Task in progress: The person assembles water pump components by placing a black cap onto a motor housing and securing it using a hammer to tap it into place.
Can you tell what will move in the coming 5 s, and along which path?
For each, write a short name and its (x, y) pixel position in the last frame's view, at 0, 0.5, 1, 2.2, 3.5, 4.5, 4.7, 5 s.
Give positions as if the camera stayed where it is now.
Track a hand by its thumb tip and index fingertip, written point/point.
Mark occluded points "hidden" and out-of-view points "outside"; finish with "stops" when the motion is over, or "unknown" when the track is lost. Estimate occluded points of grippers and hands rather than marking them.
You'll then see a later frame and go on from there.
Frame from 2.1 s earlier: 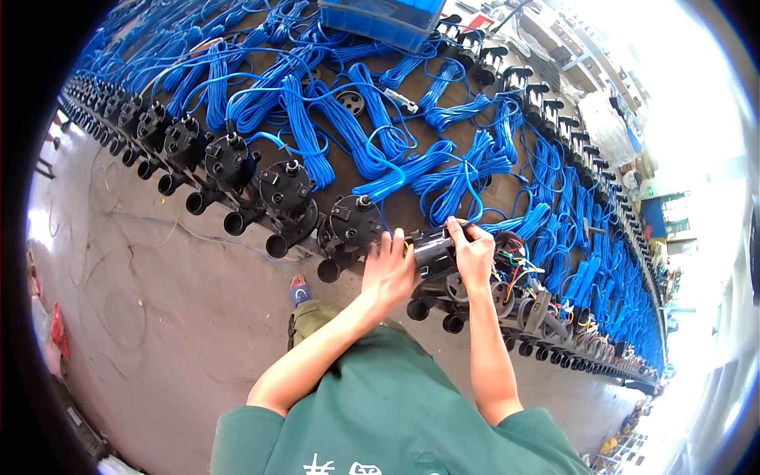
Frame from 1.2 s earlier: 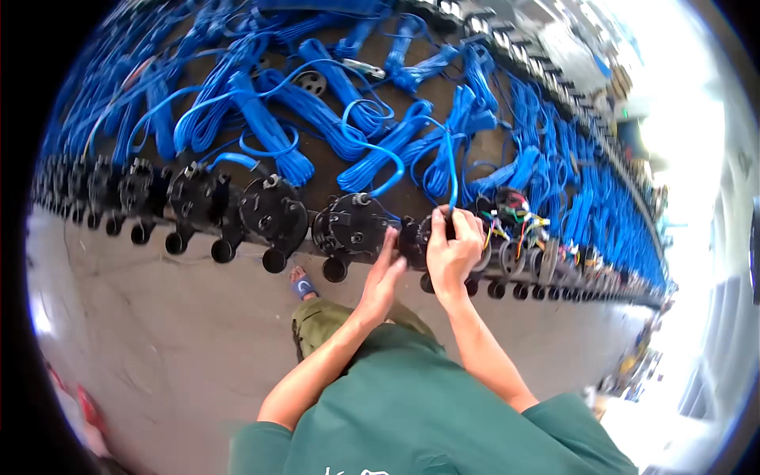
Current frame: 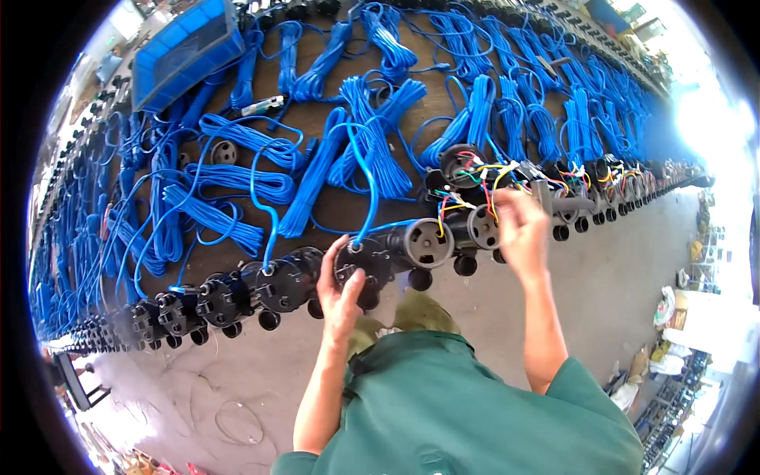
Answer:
steel hammer with dark handle: (543, 197) (547, 209) (517, 253) (442, 285) (474, 259) (411, 243) (382, 265) (443, 259)
black pump cap with blue cable: (363, 264) (365, 269) (366, 266) (364, 271) (369, 266) (376, 261) (378, 268) (368, 262)
left hand: (364, 269)/(348, 236) (362, 272)/(344, 244) (369, 270)/(347, 246) (383, 290)/(344, 240) (393, 281)/(352, 240) (398, 280)/(358, 241) (397, 281)/(359, 240) (387, 294)/(340, 260)
right hand: (508, 209)/(503, 191) (574, 209)/(569, 192) (500, 288)/(507, 295) (453, 309)/(459, 302) (448, 293)/(455, 279) (430, 293)/(447, 293) (399, 298)/(415, 292) (446, 310)/(452, 300)

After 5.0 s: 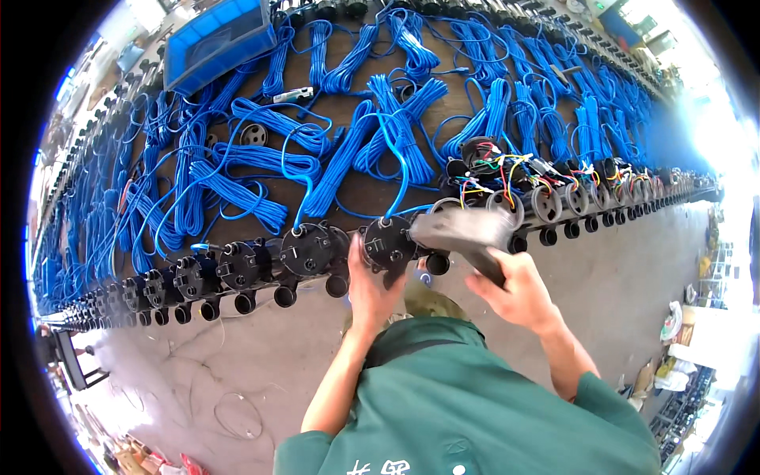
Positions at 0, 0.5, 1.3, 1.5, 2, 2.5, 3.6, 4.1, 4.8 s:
steel hammer with dark handle: (463, 235) (467, 287) (441, 272) (483, 264) (489, 250) (475, 263) (465, 308) (453, 310) (548, 206)
black pump cap with blue cable: (388, 243) (384, 260) (384, 258) (385, 255) (383, 257) (387, 257) (385, 255) (383, 262) hidden
left hand: (405, 276)/(361, 240) (404, 286)/(391, 270) (408, 282)/(395, 262) (406, 285)/(391, 265) (399, 291)/(390, 268) (401, 285)/(389, 267) (405, 284)/(388, 270) (397, 306)/(381, 294) (428, 181)/(416, 184)
right hand: (466, 282)/(471, 275) (462, 309)/(468, 311) (448, 293)/(458, 309) (471, 289)/(478, 307) (474, 280)/(479, 297) (464, 285)/(470, 307) (461, 310)/(470, 310) (457, 319)/(463, 311) (562, 214)/(569, 195)

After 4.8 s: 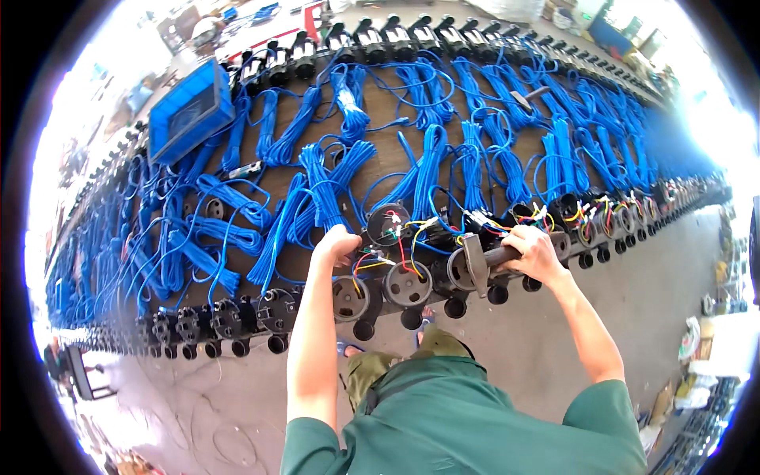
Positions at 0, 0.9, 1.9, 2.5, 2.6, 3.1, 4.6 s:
black pump cap with blue cable: (388, 223) (333, 242) (361, 242) (363, 266) (365, 268) (370, 273) (345, 297)
black pump cap with blue cable: (439, 235) (415, 213) hidden hidden hidden hidden (380, 244)
left hand: (359, 246)/(350, 248) (319, 239)/(317, 232) (366, 268)/(380, 274) (376, 290)/(362, 281) (373, 290)/(356, 278) (381, 302)/(349, 286) (349, 296)/(338, 276)
right hand: (500, 268)/(506, 246) (408, 233)/(419, 223) (352, 201)/(341, 221) (340, 239)/(342, 252) (342, 240)/(344, 253) (352, 242)/(360, 244) (525, 249)/(521, 234)

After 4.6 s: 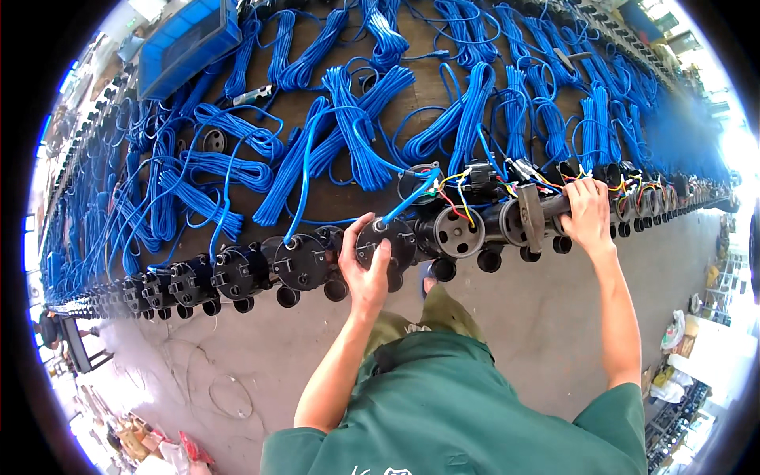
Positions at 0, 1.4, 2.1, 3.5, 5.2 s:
steel hammer with dark handle: (536, 215) (441, 256) (504, 230) (502, 279) (494, 268)
black pump cap with blue cable: (385, 245) (388, 244) (398, 239) (391, 241) (392, 261)
left hand: (385, 242)/(371, 218) (395, 244)/(378, 215) (420, 259)/(378, 214) (406, 276)/(367, 248) (402, 276)/(399, 266)
right hand: (569, 212)/(569, 195) (452, 287)/(464, 275) (461, 286)/(483, 294) (476, 303)/(484, 310) (484, 293)/(481, 318)

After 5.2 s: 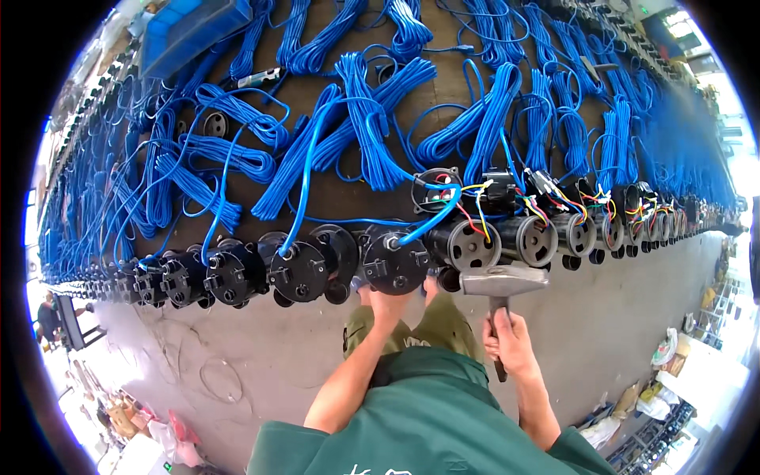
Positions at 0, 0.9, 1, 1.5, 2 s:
steel hammer with dark handle: (503, 286) (468, 291) (497, 297) (522, 301) (504, 294)
right hand: (491, 312)/(484, 336) (474, 318)/(472, 339) (489, 320)/(484, 341) (514, 323)/(510, 338) (486, 320)/(486, 344)

